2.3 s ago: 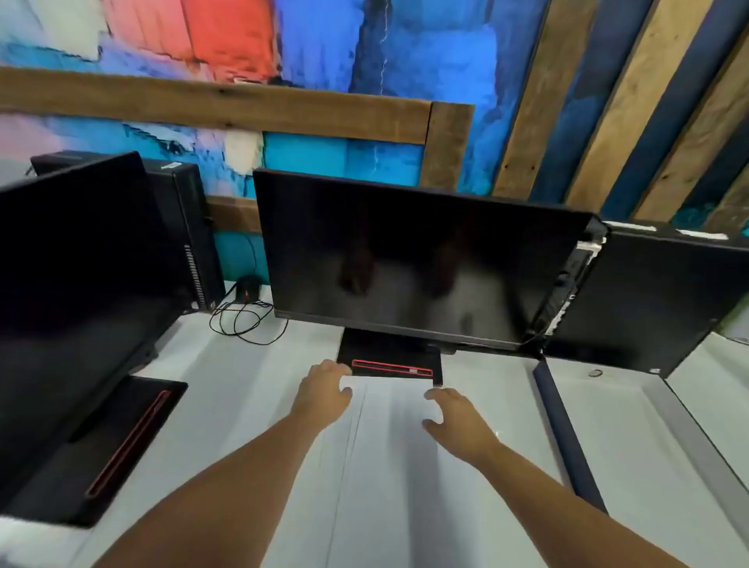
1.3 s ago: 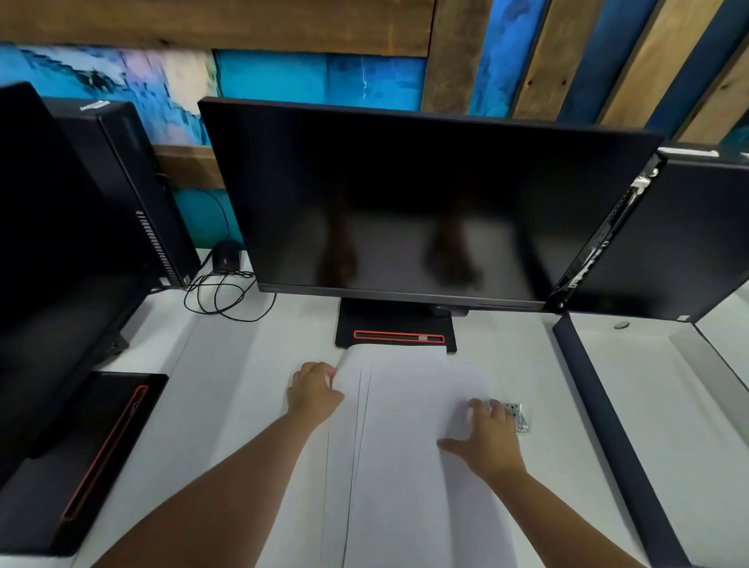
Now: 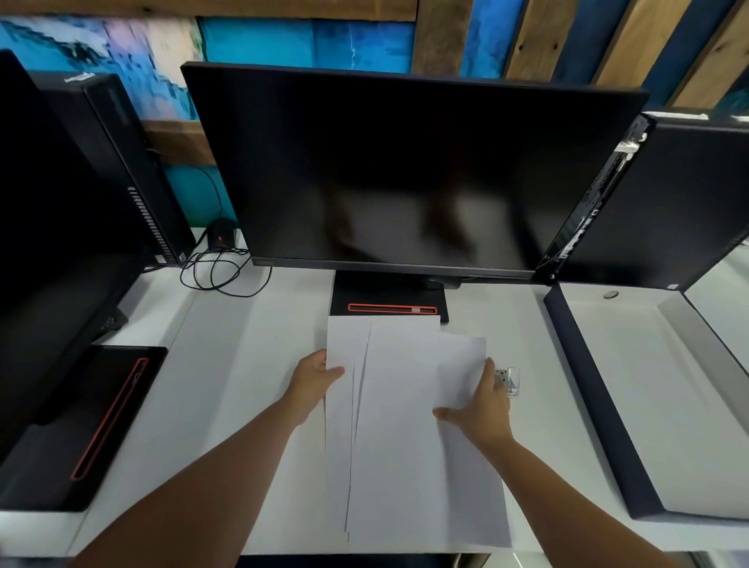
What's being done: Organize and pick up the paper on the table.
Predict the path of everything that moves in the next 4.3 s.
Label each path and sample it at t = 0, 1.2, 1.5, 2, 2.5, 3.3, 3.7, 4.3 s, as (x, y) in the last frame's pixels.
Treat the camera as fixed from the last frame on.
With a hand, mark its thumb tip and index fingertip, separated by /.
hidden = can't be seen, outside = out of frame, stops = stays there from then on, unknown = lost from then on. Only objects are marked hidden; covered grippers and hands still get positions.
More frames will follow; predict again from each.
stack of white paper sheets: (410, 427) (405, 426) (406, 420) (404, 422) (401, 422) (403, 414) (407, 389) (408, 382)
left hand: (343, 369)/(346, 355) (362, 380)/(358, 355) (365, 377)/(361, 353) (358, 379)/(355, 355) (354, 368)/(353, 355) (352, 353)/(358, 351) (366, 344)/(368, 337) (372, 328)/(365, 313)
right hand: (431, 410)/(488, 361) (462, 381)/(482, 399) (473, 382)/(481, 384) (465, 391)/(460, 377) (475, 387)/(466, 372) (467, 365)/(459, 360) (455, 353)/(451, 345) (468, 326)/(460, 305)

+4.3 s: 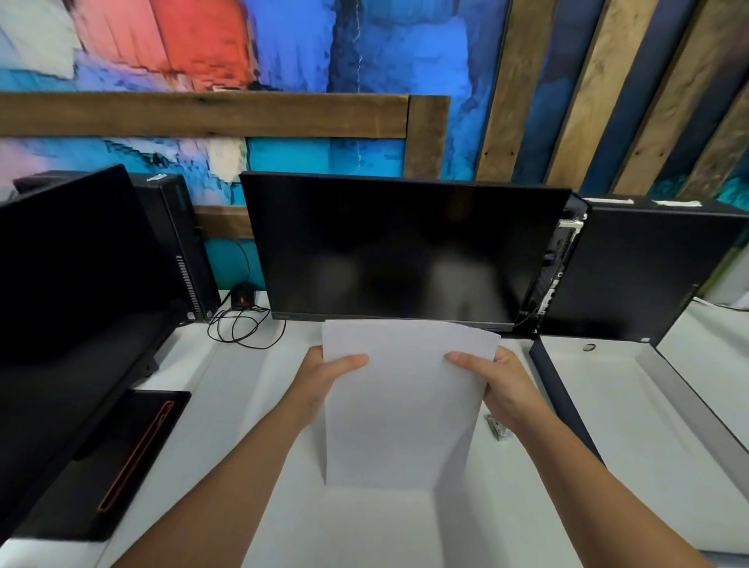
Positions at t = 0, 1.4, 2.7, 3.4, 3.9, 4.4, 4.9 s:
stack of white paper sheets: (401, 406) (412, 405) (419, 401) (414, 429) (396, 403) (411, 417) (409, 415)
left hand: (372, 360)/(366, 349) (383, 359)/(374, 344) (388, 365)/(379, 350) (404, 353)/(401, 350) (342, 354)/(344, 351) (350, 396)/(348, 382) (349, 400)/(345, 385)
right hand: (448, 358)/(443, 344) (482, 324)/(469, 344) (445, 367)/(449, 357) (416, 380)/(423, 370) (479, 400)/(482, 398) (480, 403)/(478, 388) (475, 401)/(472, 389)

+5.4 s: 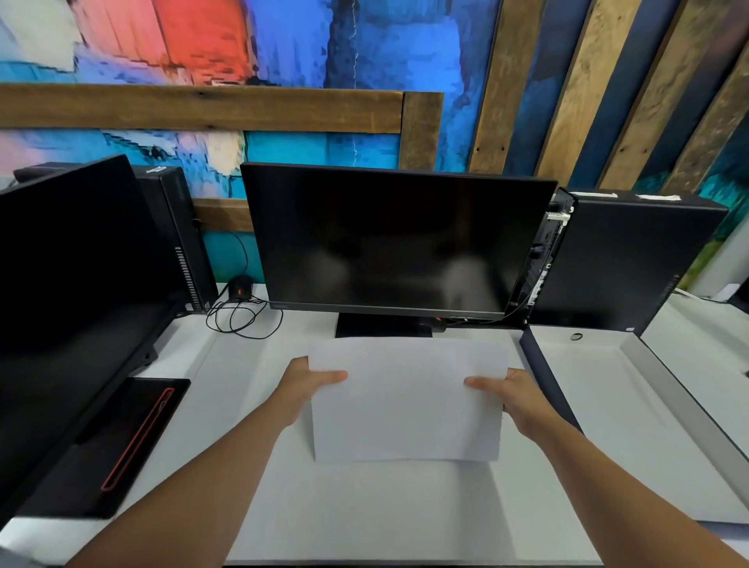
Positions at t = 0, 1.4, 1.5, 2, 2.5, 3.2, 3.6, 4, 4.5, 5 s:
stack of white paper sheets: (407, 399) (410, 363) (411, 369) (417, 376) (407, 386) (403, 370) (406, 364) (409, 365) (409, 387) (403, 401)
left hand: (347, 377)/(344, 365) (372, 349)/(374, 337) (378, 354)/(376, 338) (389, 363)/(378, 345) (382, 355)/(371, 342) (377, 350)/(369, 337) (382, 354)/(371, 340) (386, 352)/(376, 341) (384, 359)/(377, 350) (383, 374)/(377, 364)
right hand: (464, 383)/(464, 378) (451, 343)/(447, 326) (449, 347)/(447, 332) (447, 359)/(447, 342) (470, 323)/(474, 291) (474, 315)/(469, 283) (470, 321)/(469, 284) (470, 325)/(467, 290) (491, 364)/(487, 356) (482, 402)/(494, 412)

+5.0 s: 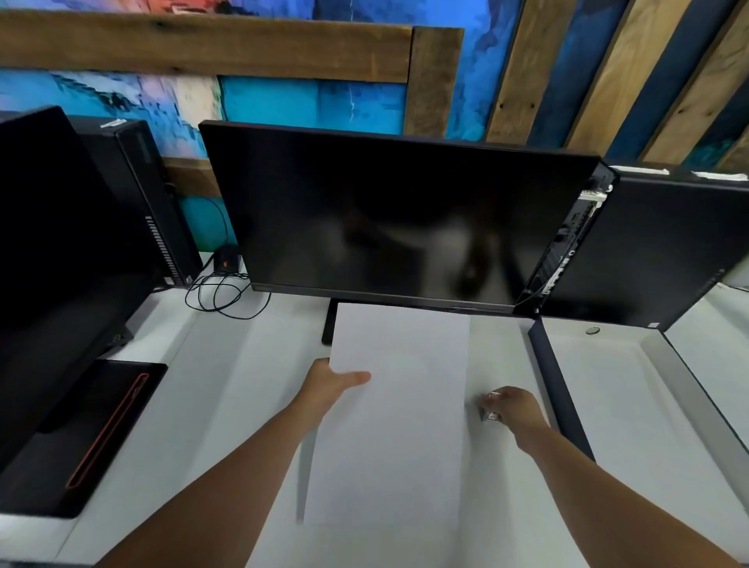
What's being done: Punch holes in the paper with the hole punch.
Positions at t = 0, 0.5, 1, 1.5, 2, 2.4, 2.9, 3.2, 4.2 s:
stack of white paper sheets: (392, 408) (389, 412) (391, 410) (396, 416) (393, 416) (390, 418) (392, 421) (390, 427) (389, 430)
small metal hole punch: (489, 408) (485, 353) (399, 293) (367, 299) (355, 306) (347, 311) (349, 312) (359, 314) (393, 319)
left hand: (371, 376)/(366, 363) (369, 377)/(364, 366) (373, 378)/(368, 368) (376, 384)/(371, 375) (373, 383)/(369, 373) (369, 385)/(366, 376) (370, 385)/(365, 378) (368, 393)/(366, 385) (369, 394)/(366, 380)
right hand: (480, 405)/(493, 418) (468, 346)/(489, 333) (397, 282)/(402, 281) (367, 262)/(363, 281) (350, 276)/(357, 296) (353, 269)/(350, 300) (370, 276)/(354, 301) (368, 281)/(353, 309) (411, 281)/(393, 307)

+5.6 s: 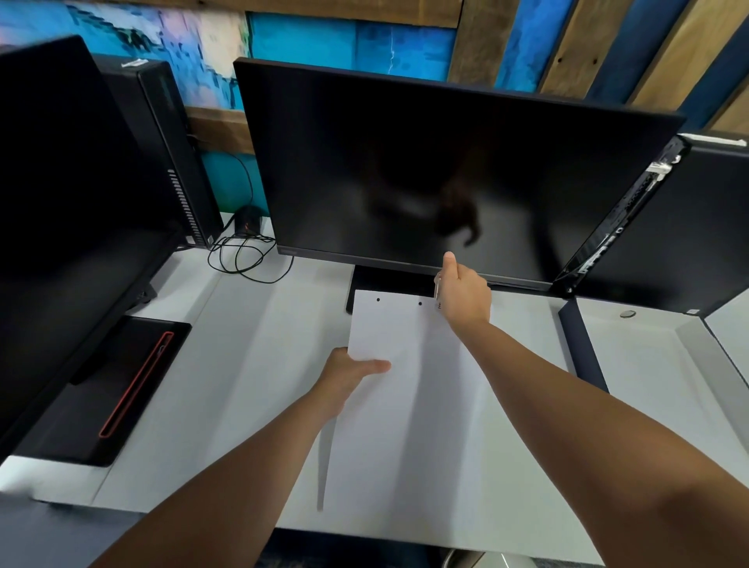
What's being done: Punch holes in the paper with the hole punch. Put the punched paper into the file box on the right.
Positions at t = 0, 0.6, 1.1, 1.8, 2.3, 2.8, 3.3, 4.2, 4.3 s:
stack of white paper sheets: (408, 403) (412, 400) (413, 398) (409, 401) (402, 397) (401, 395) (401, 395) (415, 371) (419, 368)
small metal hole punch: (439, 293) (474, 296) (468, 294) (467, 298) (503, 334) (508, 372) (513, 410) stops
left hand: (391, 365)/(387, 352) (392, 363)/(387, 349) (392, 362)/(388, 349) (390, 365)/(386, 353) (383, 362)/(378, 350) (383, 360)/(379, 345) (382, 358)/(378, 344) (387, 343)/(385, 328) (390, 342)/(388, 326)
right hand: (453, 253)/(435, 282) (496, 258)/(467, 285) (494, 256)/(468, 287) (478, 263)/(463, 295) (500, 307)/(495, 317) (486, 381)/(517, 379) (507, 357)/(519, 375) (469, 343)/(462, 336) (472, 342)/(464, 332)

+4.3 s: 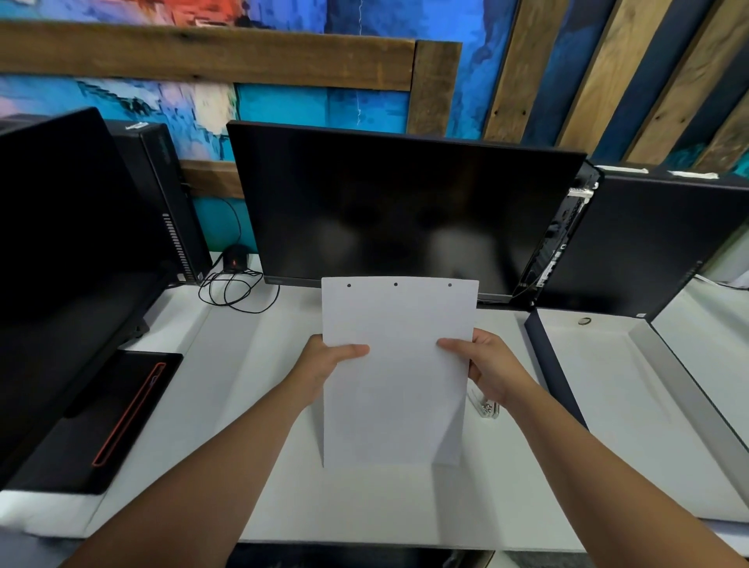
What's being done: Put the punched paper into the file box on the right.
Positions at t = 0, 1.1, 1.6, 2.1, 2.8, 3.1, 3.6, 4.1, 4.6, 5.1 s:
stack of white paper sheets: (396, 372) (399, 365) (401, 362) (402, 364) (403, 356) (405, 353) (455, 356) (562, 382) (653, 411) (653, 424)
left hand: (368, 351)/(366, 337) (373, 372)/(363, 353) (370, 369)/(364, 352) (376, 363)/(365, 344) (376, 364)/(369, 350) (379, 356)/(373, 341) (425, 352)/(421, 335) (510, 371)/(521, 361) (586, 401)/(581, 380) (607, 412)/(580, 387)
right hand: (440, 345)/(434, 338) (433, 364)/(430, 353) (437, 362)/(434, 352) (435, 364)/(434, 347) (435, 366)/(436, 358) (451, 360)/(446, 352) (505, 362)/(504, 356) (630, 378)/(617, 358) (729, 411)/(701, 389) (718, 428)/(690, 405)

